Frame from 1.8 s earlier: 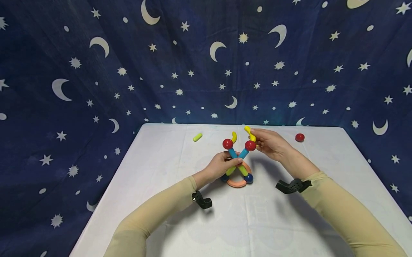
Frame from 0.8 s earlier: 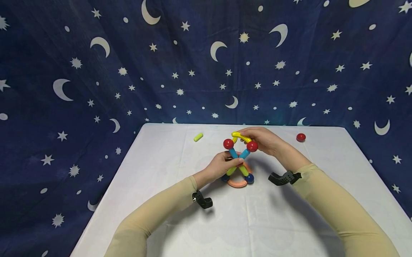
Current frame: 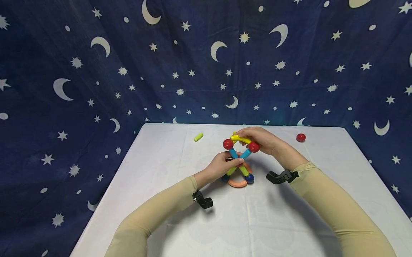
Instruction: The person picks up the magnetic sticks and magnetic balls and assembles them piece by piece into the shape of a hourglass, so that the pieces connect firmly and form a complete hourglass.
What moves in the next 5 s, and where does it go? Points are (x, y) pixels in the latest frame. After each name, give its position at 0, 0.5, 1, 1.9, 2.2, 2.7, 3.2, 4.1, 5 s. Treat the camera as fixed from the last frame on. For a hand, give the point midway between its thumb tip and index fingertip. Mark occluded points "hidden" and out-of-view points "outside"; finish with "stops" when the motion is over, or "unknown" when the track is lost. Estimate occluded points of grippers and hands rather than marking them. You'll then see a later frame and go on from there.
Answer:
yellow curved magnetic stick: (241, 138) (241, 139) (241, 139) (243, 139) (247, 141) (259, 146) stops
lime green straight magnetic stick: (198, 137) (198, 137) (198, 137) (198, 137) (198, 137) (198, 137) (198, 137) (200, 136) (234, 152)
left hand: (246, 159) (246, 160) (243, 164) (227, 175) (223, 168) (232, 161) (217, 146) (200, 136) (235, 153)
right hand: (238, 136) (237, 137) (239, 137) (242, 137) (248, 140) (261, 147) stops

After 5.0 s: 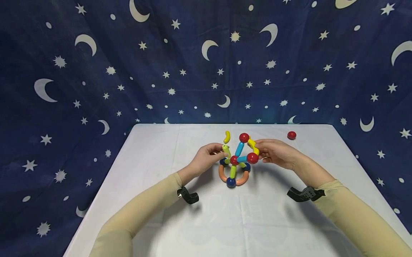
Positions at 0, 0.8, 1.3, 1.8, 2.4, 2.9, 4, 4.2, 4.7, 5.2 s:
magnetic stick-and-ball structure with orange ring base: (234, 161) (234, 162) (234, 162) (231, 168) (231, 170) (232, 170) (235, 169) (236, 166) (236, 162) (236, 162)
yellow curved magnetic stick: (254, 145) (253, 145) (254, 145) (245, 146) (241, 145) (242, 146) (233, 143) (225, 144) (218, 150) (217, 148)
lime green straight magnetic stick: (227, 151) (232, 154) (232, 154) (230, 162) (229, 165) (230, 166) (237, 166) (239, 163) (241, 154) (241, 154)
left hand: (228, 152) (234, 155) (223, 160) (217, 167) (231, 137) (241, 145) (231, 145) (225, 148) (221, 155) (221, 155)
right hand: (255, 146) (255, 146) (255, 146) (248, 145) (244, 144) (250, 144) (247, 182) (248, 172) (240, 159) (241, 159)

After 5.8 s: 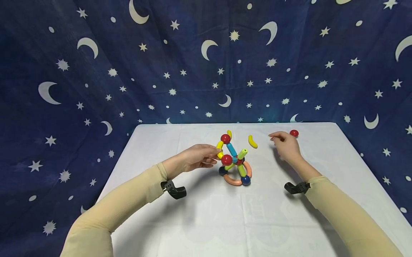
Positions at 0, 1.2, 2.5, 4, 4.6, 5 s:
red magnetic ball: (294, 133) (294, 134) (293, 134) (294, 134) (292, 134) (284, 130)
right hand: (275, 137) (300, 133) (298, 133) (300, 135) (297, 133) (287, 130)

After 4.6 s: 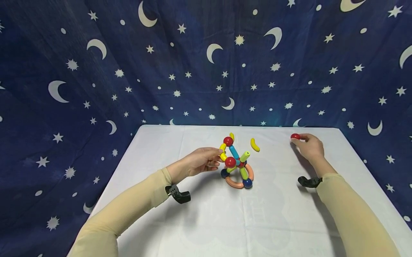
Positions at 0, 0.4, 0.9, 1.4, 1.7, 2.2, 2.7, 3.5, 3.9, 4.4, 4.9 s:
red magnetic ball: (295, 138) (287, 134) (274, 133) (260, 139) (254, 144) (251, 149) stops
right hand: (300, 137) (290, 134) (277, 133) (262, 140) (256, 145) (252, 150) (252, 151) (253, 150) (256, 146) (263, 138) (265, 140)

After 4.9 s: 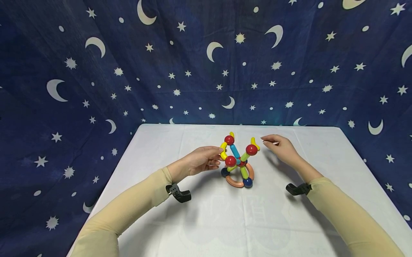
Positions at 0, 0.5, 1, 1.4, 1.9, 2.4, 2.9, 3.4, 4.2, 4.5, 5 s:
yellow curved magnetic stick: (254, 143) (254, 143) (256, 146) (261, 148) (264, 152) (264, 152) (263, 145) (263, 138) (259, 138) stops
right hand: (265, 140) (260, 142) (258, 144) (265, 148) (266, 151) (265, 153) (264, 144) (264, 137) (258, 137) stops

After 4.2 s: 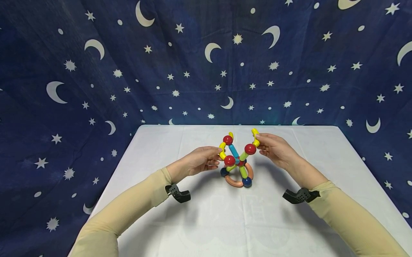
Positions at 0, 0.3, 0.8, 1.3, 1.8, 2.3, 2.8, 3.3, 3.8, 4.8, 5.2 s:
magnetic stick-and-ball structure with orange ring base: (241, 163) (241, 163) (241, 163) (241, 162) (241, 162) (241, 162) (240, 162) (240, 162) (241, 162) (236, 161) (232, 159)
lime green straight magnetic stick: (244, 156) (244, 156) (245, 156) (245, 157) (245, 157) (246, 157) (246, 157) (245, 156) (245, 157) (242, 154) (237, 151)
red magnetic ball: (250, 149) (250, 149) (251, 149) (254, 151) (254, 151) (254, 151) (254, 151) (254, 151) (254, 151) (249, 146) (243, 141)
yellow curved magnetic stick: (256, 137) (256, 137) (256, 137) (250, 139) (247, 140) (246, 140) (246, 140) (247, 140) (247, 140) (238, 138) (230, 136)
left hand: (224, 152) (224, 152) (224, 152) (225, 151) (226, 150) (227, 149) (231, 138) (234, 138) (234, 138) (226, 140) (220, 143)
right hand: (257, 137) (257, 136) (257, 137) (252, 137) (247, 138) (247, 138) (247, 138) (254, 147) (250, 174) (246, 171) (243, 166)

